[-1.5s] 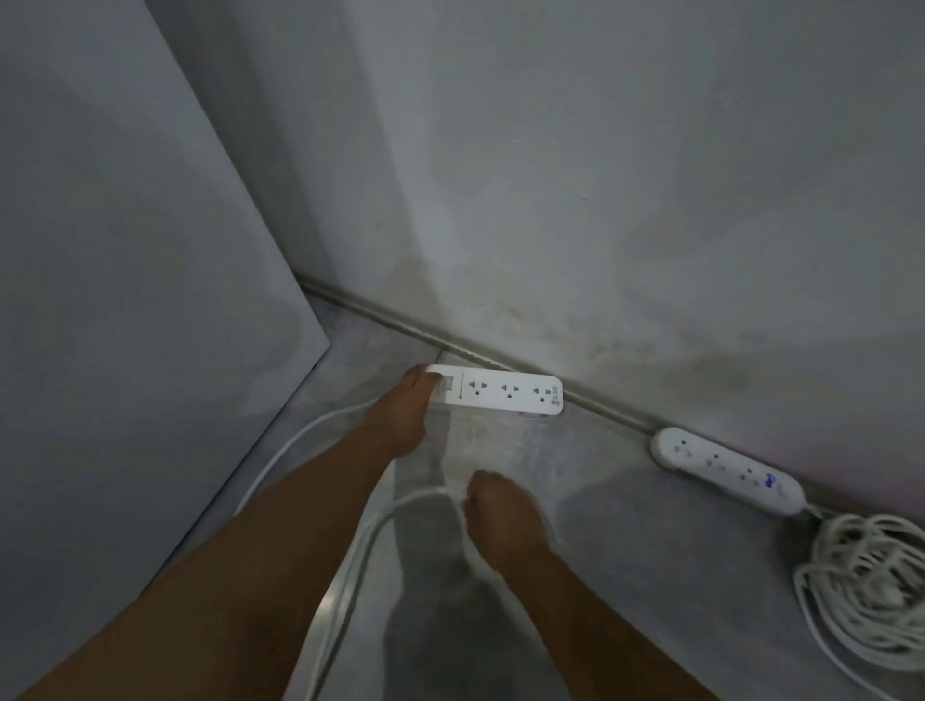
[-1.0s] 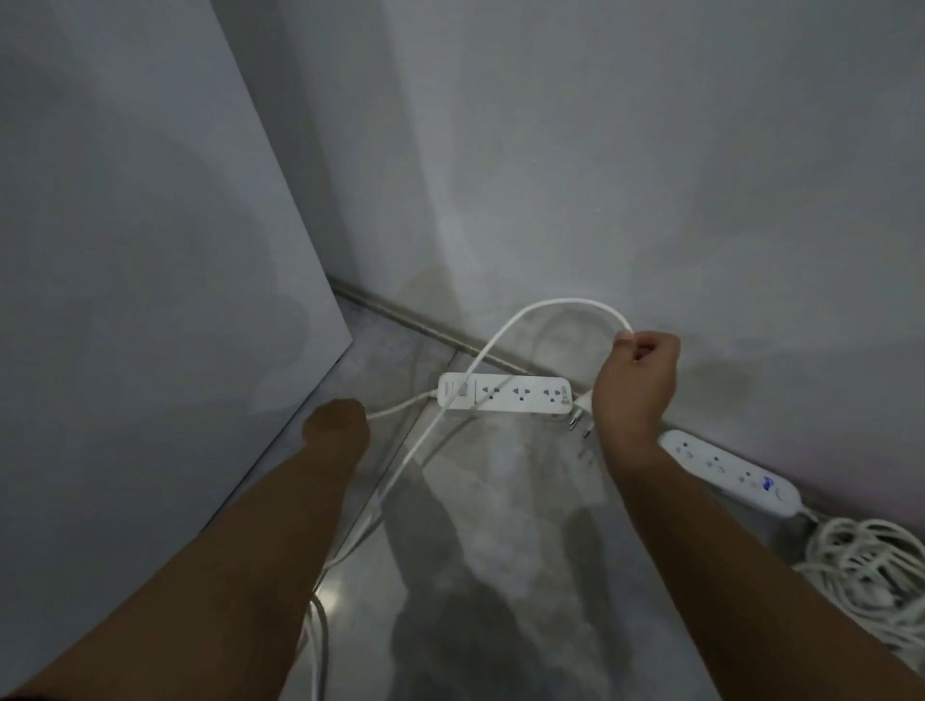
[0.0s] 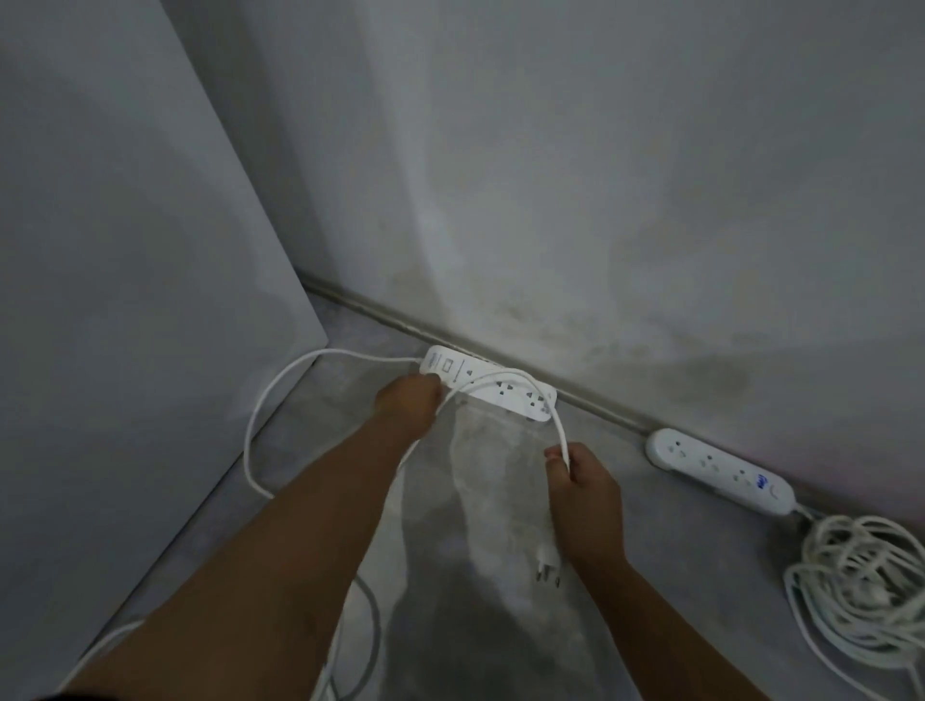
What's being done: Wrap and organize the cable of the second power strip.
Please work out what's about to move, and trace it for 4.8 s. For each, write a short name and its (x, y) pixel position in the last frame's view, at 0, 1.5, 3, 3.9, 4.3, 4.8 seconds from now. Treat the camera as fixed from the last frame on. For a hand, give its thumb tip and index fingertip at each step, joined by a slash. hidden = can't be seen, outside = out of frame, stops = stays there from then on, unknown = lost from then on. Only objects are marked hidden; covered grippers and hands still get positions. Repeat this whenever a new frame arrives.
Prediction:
white power strip cable with plug: (460, 390) (506, 269) (680, 277) (594, 227) (620, 388) outside
left hand: (436, 391)/(435, 390) (406, 293)/(429, 306) (469, 278)/(511, 290) (475, 310)/(463, 314) (503, 261)/(464, 266) (451, 349)/(429, 341)
right hand: (556, 450)/(548, 471) (614, 278)/(596, 287) outside/(637, 119) (673, 17)/(749, 78) (599, 253)/(712, 283) unknown

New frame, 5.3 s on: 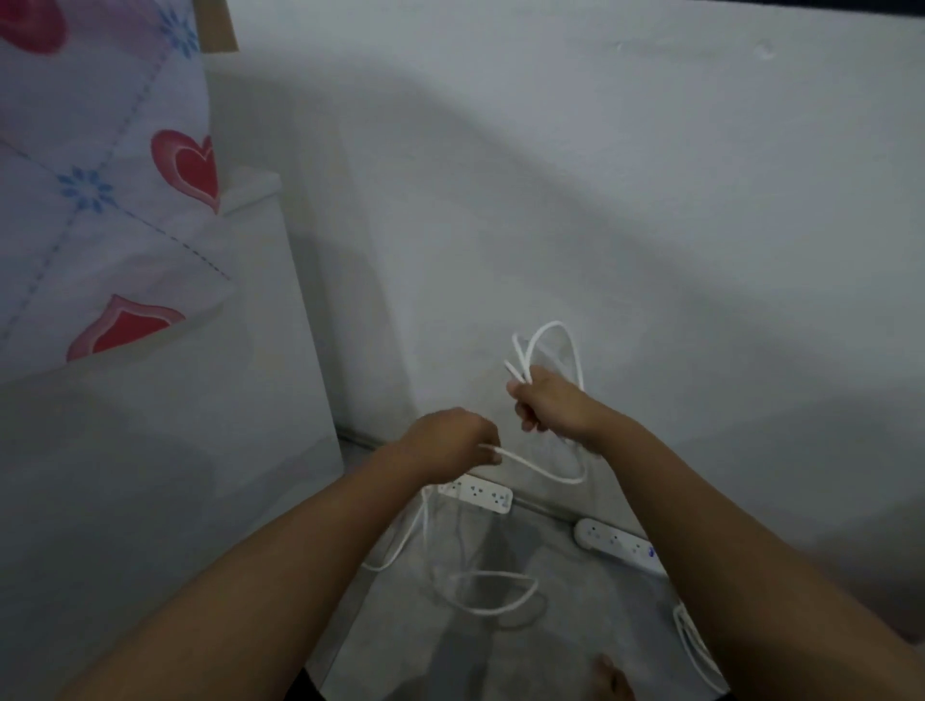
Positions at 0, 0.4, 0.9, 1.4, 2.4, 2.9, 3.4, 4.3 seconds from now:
white power strip cable with plug: (549, 383) (528, 457) (481, 530) (492, 411) (473, 472) (520, 480) (518, 380) (506, 472)
left hand: (499, 455)/(495, 450) (491, 431)/(456, 426) (441, 393)/(421, 407) (459, 470)/(428, 466) (451, 432)/(439, 433) (377, 387)/(343, 402) (439, 419)/(421, 436) (464, 416)/(450, 403)
right hand: (509, 379)/(513, 394) (499, 418)/(495, 444) (436, 468)/(484, 473) (526, 340)/(540, 362) (460, 402)/(469, 455) (503, 420)/(535, 428) (497, 313)/(515, 345) (460, 422)/(488, 450)

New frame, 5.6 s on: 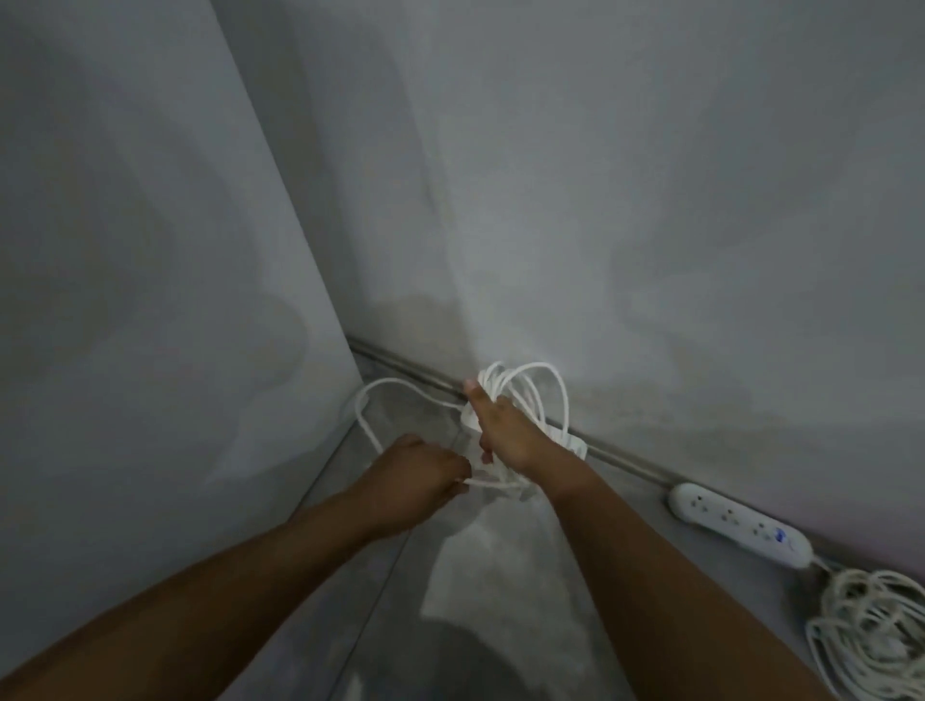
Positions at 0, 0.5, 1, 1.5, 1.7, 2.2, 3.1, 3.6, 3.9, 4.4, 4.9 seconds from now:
white power strip cable with plug: (523, 409) (454, 492) (433, 431) (445, 447) (445, 445) (440, 442) (423, 427) (417, 433) (417, 439) (424, 437) (416, 439)
left hand: (466, 492)/(453, 482) (422, 404)/(417, 396) (397, 406)/(414, 412) (421, 448)/(405, 439) (421, 434)/(406, 427) (408, 430)/(392, 410) (390, 434)/(373, 415) (402, 451)/(408, 451) (410, 450)/(415, 450) (399, 442)/(405, 440) (409, 473)/(391, 413)
right hand: (461, 377)/(475, 427) (449, 427)/(459, 453) (475, 423)/(474, 431) (472, 439)/(470, 445) (475, 435)/(468, 446) (497, 496)/(487, 497) (440, 428)/(437, 425) (421, 444)/(438, 448) (421, 444)/(436, 449) (440, 497)/(438, 480) (452, 481)/(458, 454)

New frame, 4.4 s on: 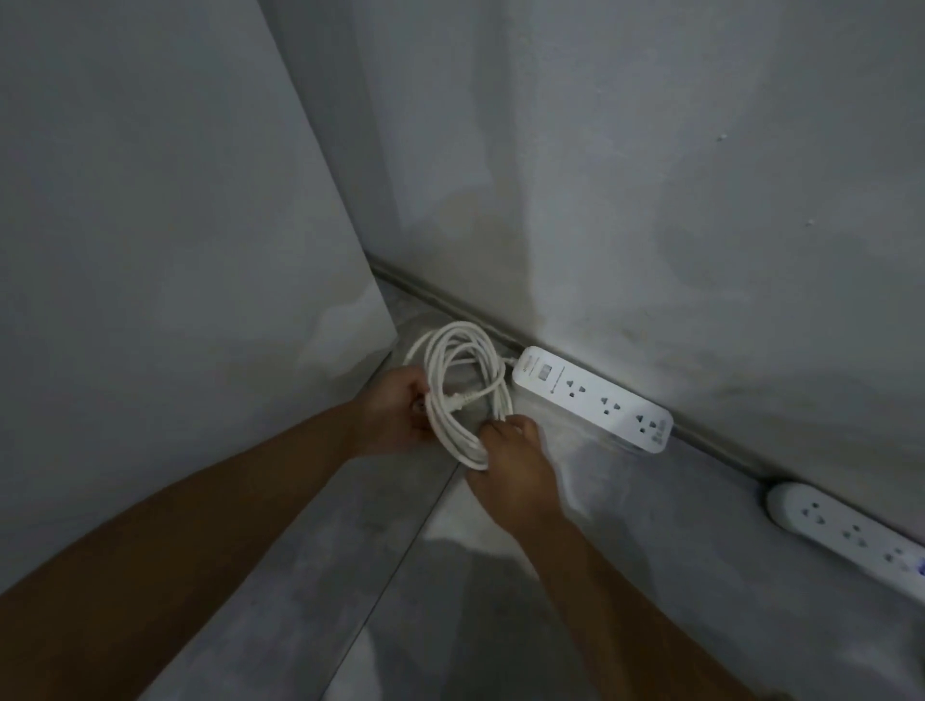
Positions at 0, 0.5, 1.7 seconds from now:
left hand: (432, 397)/(441, 396) (443, 433)/(426, 359) (452, 423)/(429, 378)
right hand: (478, 467)/(476, 445) (494, 447)/(503, 415) (479, 464)/(503, 409)

